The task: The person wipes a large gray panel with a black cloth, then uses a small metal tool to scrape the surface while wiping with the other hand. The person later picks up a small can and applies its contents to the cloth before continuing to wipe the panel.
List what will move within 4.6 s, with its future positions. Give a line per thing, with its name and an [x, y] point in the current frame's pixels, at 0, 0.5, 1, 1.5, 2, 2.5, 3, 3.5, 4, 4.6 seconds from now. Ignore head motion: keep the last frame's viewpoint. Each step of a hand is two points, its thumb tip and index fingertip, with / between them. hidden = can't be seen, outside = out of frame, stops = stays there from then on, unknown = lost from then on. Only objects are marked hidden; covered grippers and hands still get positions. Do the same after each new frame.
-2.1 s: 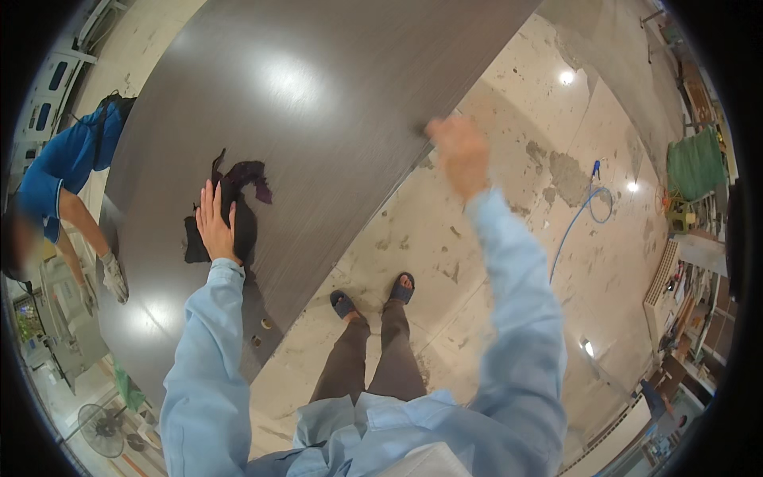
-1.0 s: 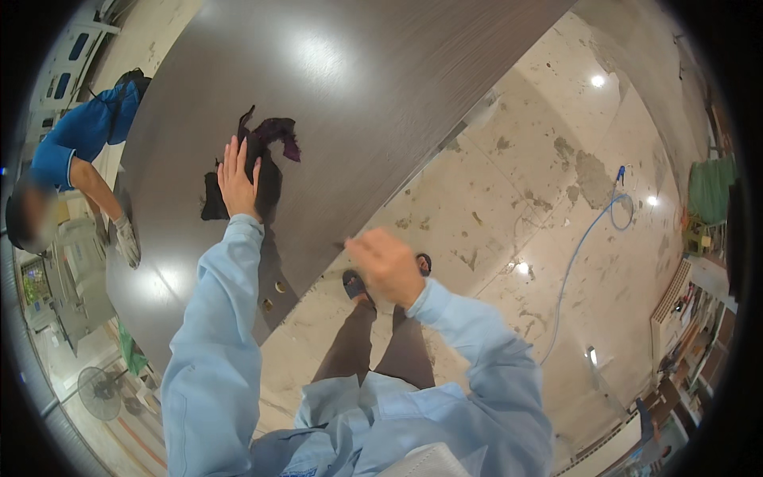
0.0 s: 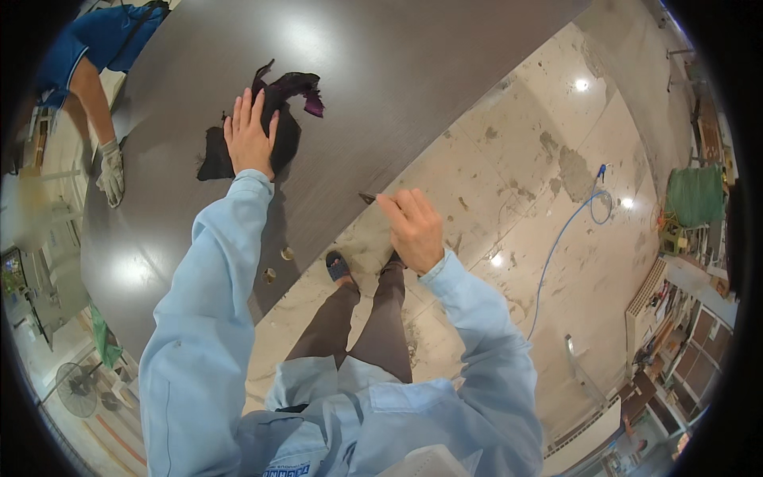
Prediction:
black cloth with purple end: [267, 129] [268, 128] [273, 126] [432, 92] [225, 157] [201, 164] [209, 157] [223, 149] [405, 116] outside
small metal scraper blade: [368, 198] [343, 219] [331, 245] [437, 243] [520, 48] [523, 45] [485, 95] [362, 253] [466, 235] [569, 19]
left hand: [275, 112]/[260, 89] [277, 110]/[262, 88] [293, 114]/[276, 85] [467, 104]/[474, 64] [231, 145]/[219, 122] [200, 170]/[189, 134] [206, 143]/[193, 125] [231, 135]/[217, 116] [444, 133]/[447, 92] outside
right hand: [400, 202]/[385, 185] [376, 222]/[364, 209] [349, 261]/[341, 249] [437, 251]/[438, 248] [522, 59]/[519, 47] [529, 58]/[524, 44] [487, 115]/[484, 98] [374, 263]/[368, 254] [460, 244]/[463, 240] [571, 29]/[571, 24]

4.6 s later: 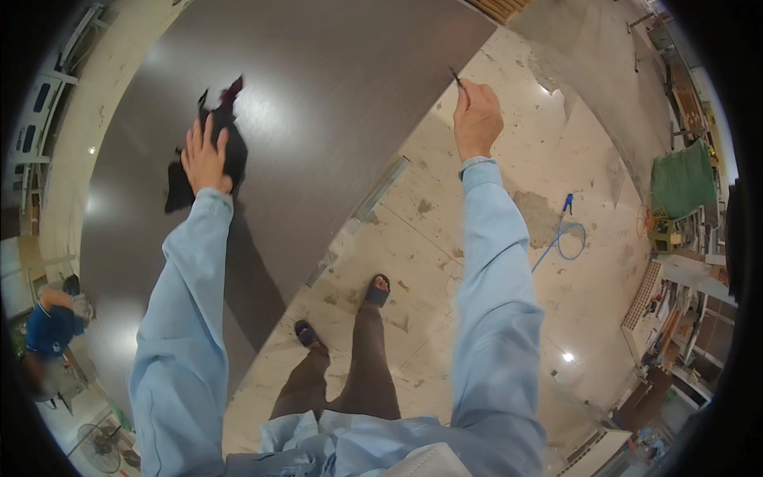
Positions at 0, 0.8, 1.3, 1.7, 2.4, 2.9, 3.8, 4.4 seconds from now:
black cloth with purple end: [215, 155] [214, 152] [213, 177] [170, 306] [173, 400] [176, 397] [178, 395] hidden
small metal scraper blade: [457, 79] hidden hidden [293, 302] [240, 391] [247, 397] [259, 364] [241, 378]
left hand: [226, 136]/[210, 116] [222, 148]/[214, 118] [230, 138]/[212, 122] [178, 294]/[158, 278] [171, 395]/[157, 386] [171, 388]/[157, 380] [173, 386]/[159, 378] unknown
right hand: [462, 94]/[462, 85] [377, 207]/[370, 190] [298, 350]/[279, 339] [309, 311]/[296, 305] [257, 399]/[244, 396] [263, 401]/[243, 401] [272, 367]/[261, 364] [249, 383]/[238, 379]

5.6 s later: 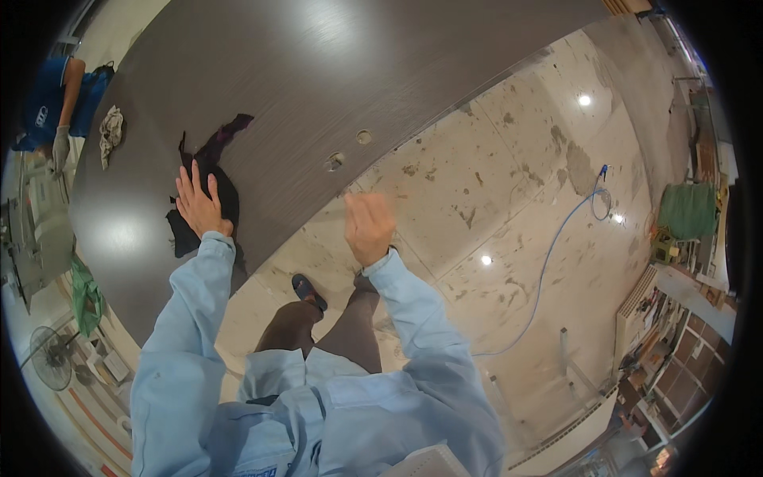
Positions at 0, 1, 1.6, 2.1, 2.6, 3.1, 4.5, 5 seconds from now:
black cloth with purple end: [209, 194] [214, 192] [218, 192] [217, 192] [217, 191] [217, 193] [176, 253] [176, 254]
small metal scraper blade: [347, 192] [313, 215] hidden hidden [362, 178] [399, 145] [321, 202] [313, 212]
left hand: [210, 175]/[193, 160] [218, 170]/[200, 156] [221, 172]/[203, 157] [220, 174]/[201, 158] [219, 174]/[201, 159] [221, 176]/[202, 159] [178, 241]/[163, 226] unknown
right hand: [360, 196]/[359, 187] [344, 218]/[331, 201] [422, 151]/[414, 137] [428, 146]/[421, 136] [389, 182]/[378, 168] [434, 138]/[427, 129] [339, 214]/[328, 202] [332, 225]/[322, 215]

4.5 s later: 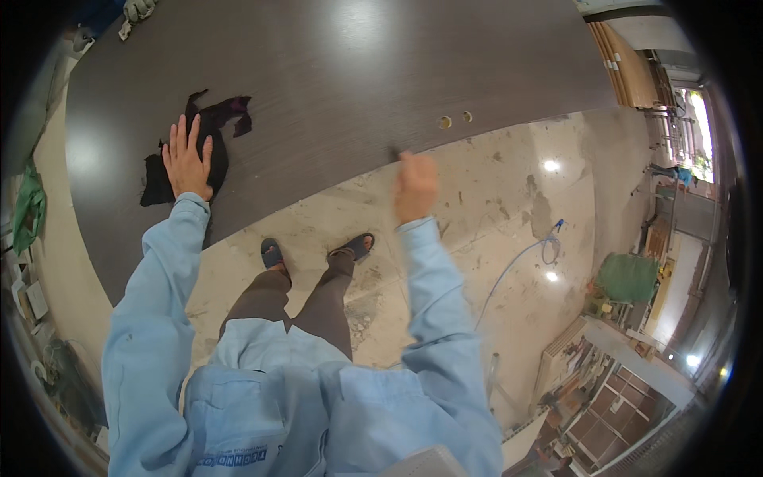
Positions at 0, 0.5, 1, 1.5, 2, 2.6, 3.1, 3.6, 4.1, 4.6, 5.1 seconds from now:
black cloth with purple end: [195, 153] [195, 153] [195, 154] [196, 152] [196, 151] hidden hidden [230, 138] [221, 141] [390, 135] [401, 121]
small metal scraper blade: [396, 153] [380, 159] [387, 152] [418, 143] [433, 143] [426, 153] [448, 150] [476, 141] [443, 151] [401, 239] [481, 169]
right hand: [406, 168]/[404, 154] [392, 176]/[391, 163] [398, 166]/[397, 153] [422, 160]/[423, 150] [428, 158]/[432, 148] [412, 161]/[414, 158] [439, 150]/[438, 150] [475, 141]/[477, 142] [434, 153]/[438, 155] [394, 241]/[398, 242] [483, 179]/[481, 178]

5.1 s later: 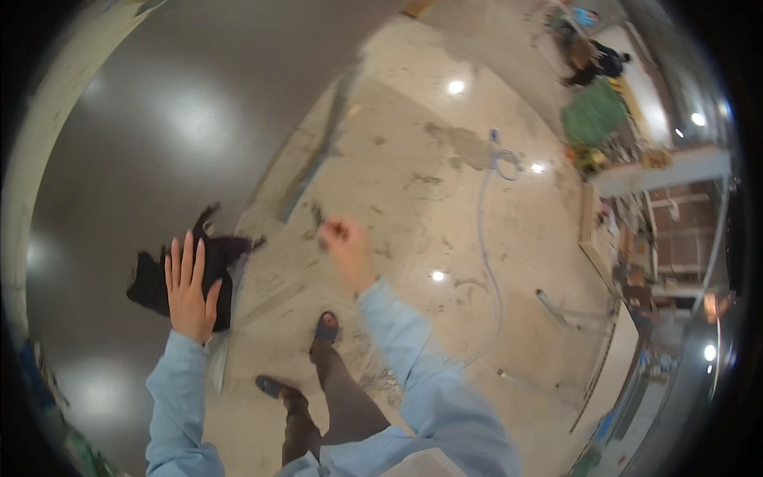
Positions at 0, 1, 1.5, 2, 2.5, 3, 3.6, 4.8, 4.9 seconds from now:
black cloth with purple end: [193, 277] [130, 380] [132, 370] [135, 424] [133, 424] [132, 428] [133, 417] stops
small metal scraper blade: [318, 217] [305, 101] [204, 330] [214, 279] [220, 289] [202, 333] [188, 393] [199, 314] [191, 357]
left hand: [209, 279]/[195, 245] [122, 372]/[105, 363] [128, 355]/[108, 349] [128, 414]/[113, 411] [124, 415]/[112, 414] [124, 413]/[110, 412] [124, 403]/[109, 398] [121, 410]/[107, 403] [121, 410]/[106, 404]
right hand: [327, 227]/[328, 223] [310, 113]/[308, 106] [223, 337]/[206, 332] [227, 294]/[220, 288] [226, 305]/[222, 296] [211, 336]/[205, 331] [199, 395]/[189, 392] [215, 318]/[204, 314] [207, 357]/[197, 355]

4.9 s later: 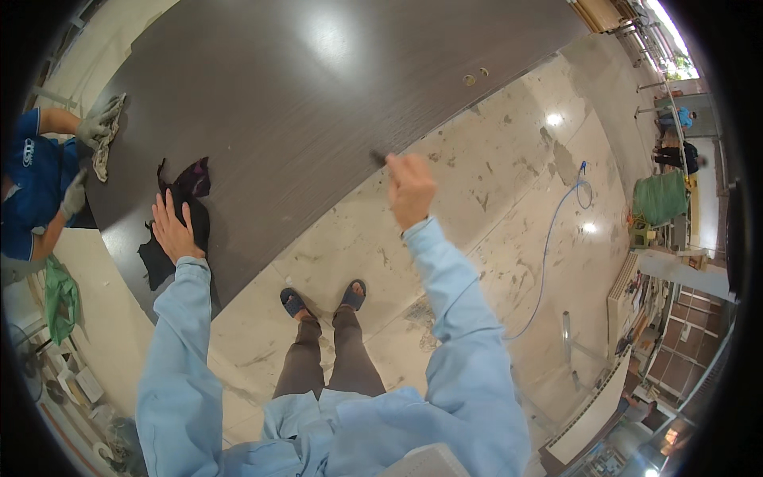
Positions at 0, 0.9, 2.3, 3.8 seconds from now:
black cloth with purple end: [181, 224] hidden [255, 196] [306, 123]
small metal scraper blade: [379, 157] [391, 159] [427, 180] [542, 206]
right hand: [399, 165]/[395, 156] [397, 167]/[398, 157] [422, 199]/[425, 196] [541, 210]/[539, 209]

